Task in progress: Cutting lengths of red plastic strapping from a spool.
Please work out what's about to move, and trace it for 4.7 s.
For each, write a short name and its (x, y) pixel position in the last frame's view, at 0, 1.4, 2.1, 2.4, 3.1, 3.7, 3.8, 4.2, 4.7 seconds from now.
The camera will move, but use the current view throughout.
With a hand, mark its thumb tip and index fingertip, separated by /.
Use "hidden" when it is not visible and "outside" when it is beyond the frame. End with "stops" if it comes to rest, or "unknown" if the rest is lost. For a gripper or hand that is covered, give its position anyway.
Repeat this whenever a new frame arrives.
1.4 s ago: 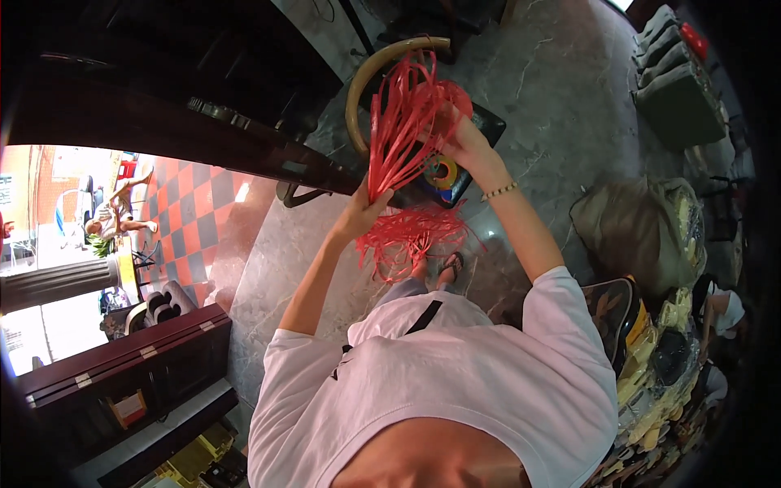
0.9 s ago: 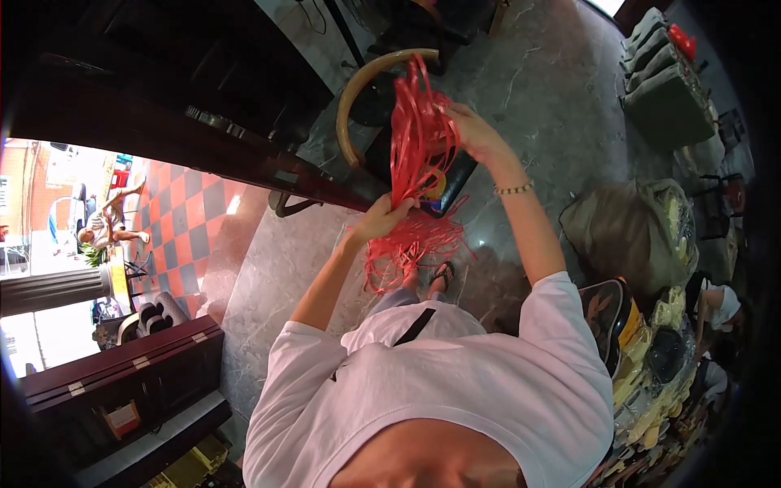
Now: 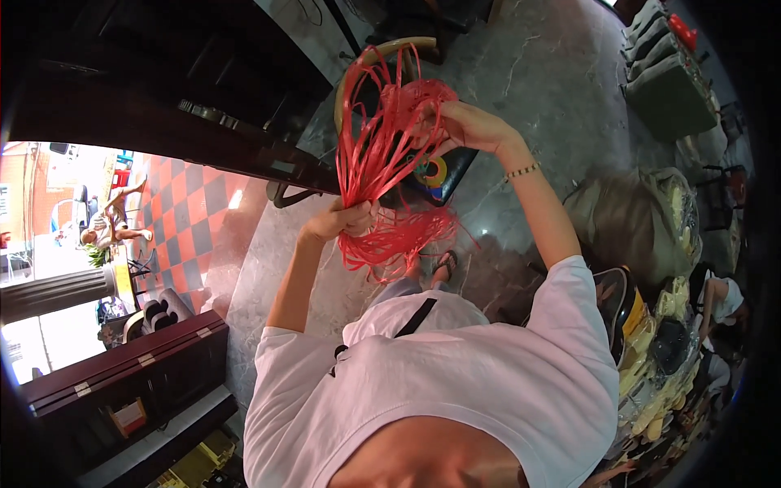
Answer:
bundle of red plastic strapping: (364, 183) (364, 182) (356, 178) (358, 175) (353, 185) (377, 165) (353, 163) (357, 213) (301, 234)
left hand: (371, 205)/(370, 215) (375, 191)/(380, 202) (364, 181)/(377, 189) (367, 187)/(380, 195) (361, 203)/(364, 215) (379, 181)/(385, 182) (379, 177)/(386, 185) (286, 177)/(312, 196) (200, 227)/(232, 233)
right hand: (437, 103)/(419, 116) (400, 153)/(394, 160) (381, 209)/(383, 218) (386, 198)/(384, 201) (423, 81)/(416, 101) (466, 55)/(447, 62) (443, 85)/(424, 96) (404, 215)/(389, 216) (394, 222)/(376, 229)

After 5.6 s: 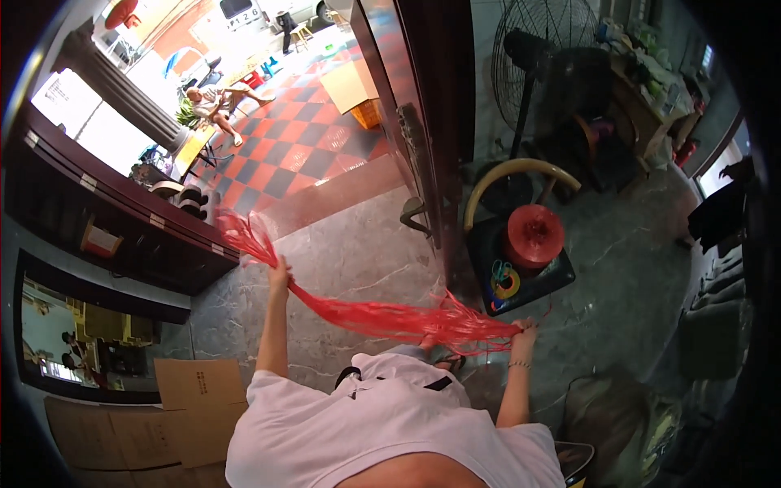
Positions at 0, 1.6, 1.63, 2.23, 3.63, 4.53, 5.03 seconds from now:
bundle of red plastic strapping: (372, 317) (432, 307) (433, 306) (487, 306) (467, 287) (457, 255) (536, 273)
left hand: (287, 254)/(284, 262) (494, 290)/(488, 293) (491, 293)/(484, 295) (397, 316)/(406, 298) (514, 268)/(505, 265) (498, 235)/(499, 230) (542, 290)/(542, 296)
right hand: (530, 316)/(529, 325) (441, 335)/(437, 320) (461, 324)/(451, 312) (532, 271)/(527, 275) (451, 315)/(458, 305) (579, 232)/(571, 230) (601, 232)/(595, 237)

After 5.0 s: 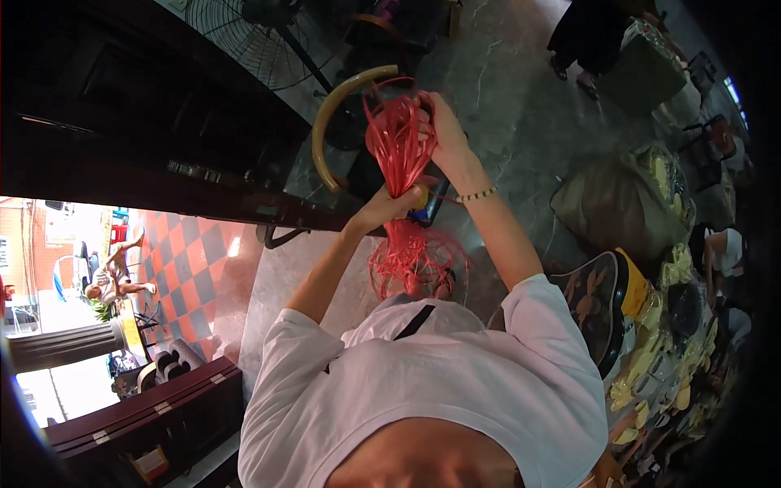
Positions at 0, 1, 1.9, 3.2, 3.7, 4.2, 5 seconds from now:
bundle of red plastic strapping: (399, 183) (288, 291) (347, 240) (375, 241) (316, 241) (354, 221) (366, 214)
left hand: (420, 189)/(429, 190) (117, 348)/(134, 366) (327, 235)/(325, 207) (354, 231)/(352, 223) (283, 288)/(282, 283) (358, 248)/(323, 216) (364, 227)/(367, 237)
right hand: (421, 93)/(418, 103) (401, 260)/(400, 254) (338, 217)/(349, 204) (370, 224)/(375, 214) (422, 155)/(416, 146) (379, 190)/(382, 184) (429, 185)/(434, 178)

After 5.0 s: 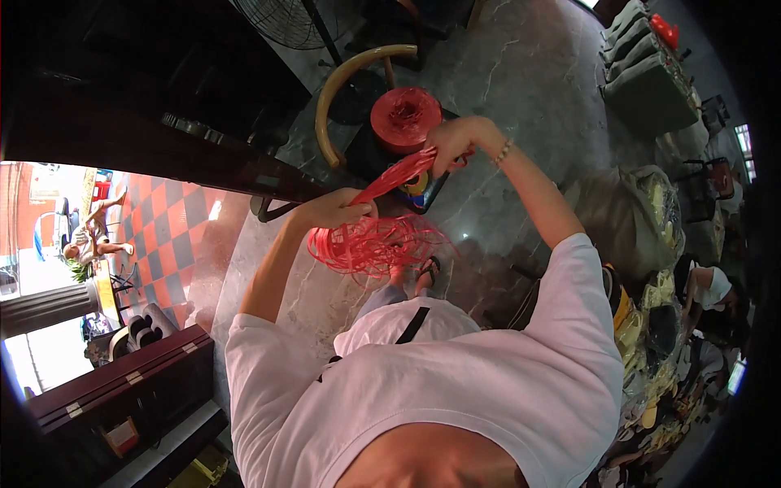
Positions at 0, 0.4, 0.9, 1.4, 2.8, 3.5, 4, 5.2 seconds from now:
bundle of red plastic strapping: (372, 195) (358, 163) (381, 170) (276, 290) (323, 238) (360, 209) (397, 182) (388, 246)
left hand: (369, 209)/(370, 220) (366, 164)/(376, 158) (396, 176)/(402, 190) (142, 310)/(155, 329) (276, 269)/(280, 253) (323, 241)/(324, 227) (351, 249)/(305, 203) (373, 245)/(372, 224)
right hand: (443, 174)/(448, 168) (393, 75)/(395, 91) (378, 50)/(380, 69) (347, 268)/(363, 291) (422, 165)/(428, 160) (405, 164)/(406, 156) (359, 201)/(363, 198) (386, 230)/(385, 221)

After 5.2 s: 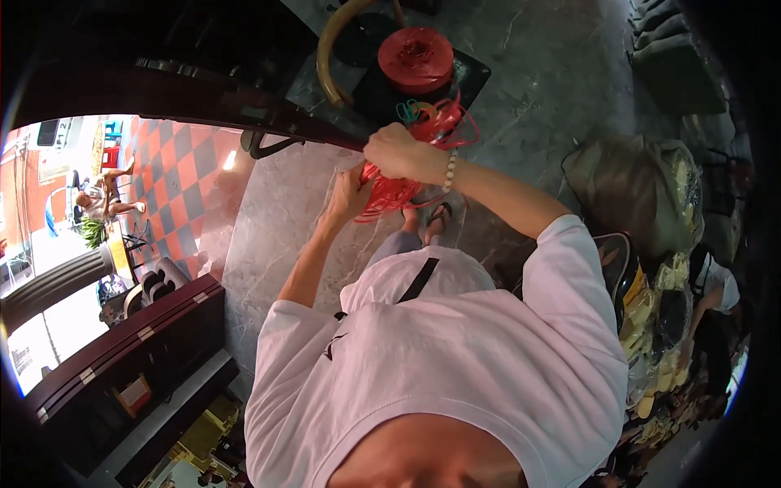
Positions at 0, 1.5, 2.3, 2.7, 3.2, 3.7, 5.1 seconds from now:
bundle of red plastic strapping: (388, 185) (330, 238) (355, 208) (329, 212) (359, 194) (342, 189) (368, 116)
left hand: (373, 183)/(372, 162) (258, 212)/(274, 230) (359, 224)/(345, 195) (272, 248)/(273, 235) (351, 213)/(345, 185) (303, 229)/(283, 201) (375, 112)/(362, 87)
right hand: (386, 168)/(385, 158) (359, 251)/(354, 253) (368, 206)/(369, 198) (409, 164)/(412, 156) (363, 193)/(363, 189) (418, 145)/(419, 142) (374, 103)/(375, 94)

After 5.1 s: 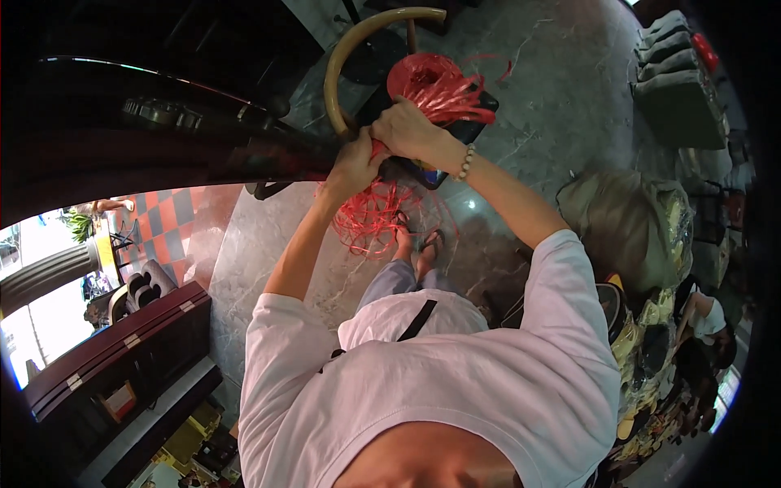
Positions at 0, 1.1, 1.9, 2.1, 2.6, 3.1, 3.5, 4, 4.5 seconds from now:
bundle of red plastic strapping: (379, 159) (408, 166) (368, 197) (334, 209) (357, 300) (296, 268) (278, 304) (251, 268) (340, 248)
left hand: (388, 156)/(375, 127) (434, 177)/(447, 172) (366, 218)/(364, 232) (349, 217)/(354, 231) (306, 283)/(315, 289) (214, 285)/(222, 299) (166, 346)/(178, 367) (136, 352)/(139, 363) (337, 267)/(310, 234)
right hand: (386, 145)/(388, 135) (371, 129)/(379, 131) (416, 166)/(406, 130) (426, 164)/(443, 137) (379, 302)/(374, 293) (340, 231)/(332, 219) (347, 296)/(263, 228) (387, 207)/(379, 196) (359, 243)/(362, 235)

